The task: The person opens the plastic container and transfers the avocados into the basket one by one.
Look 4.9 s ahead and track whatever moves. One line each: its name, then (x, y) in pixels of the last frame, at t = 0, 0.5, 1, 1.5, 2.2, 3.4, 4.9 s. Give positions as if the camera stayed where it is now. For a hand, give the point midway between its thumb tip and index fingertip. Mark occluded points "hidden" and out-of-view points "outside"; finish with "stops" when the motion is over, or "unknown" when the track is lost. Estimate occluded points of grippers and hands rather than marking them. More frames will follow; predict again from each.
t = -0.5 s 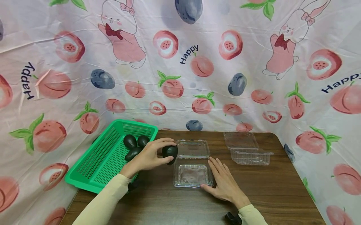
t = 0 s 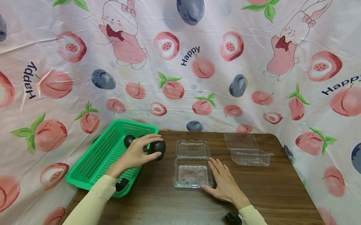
dark avocado: (157, 149) (146, 145) (135, 143) (128, 141) (124, 141) (119, 148) (120, 149)
left hand: (156, 147) (143, 143) (132, 140) (127, 138) (122, 138) (119, 145) (120, 144)

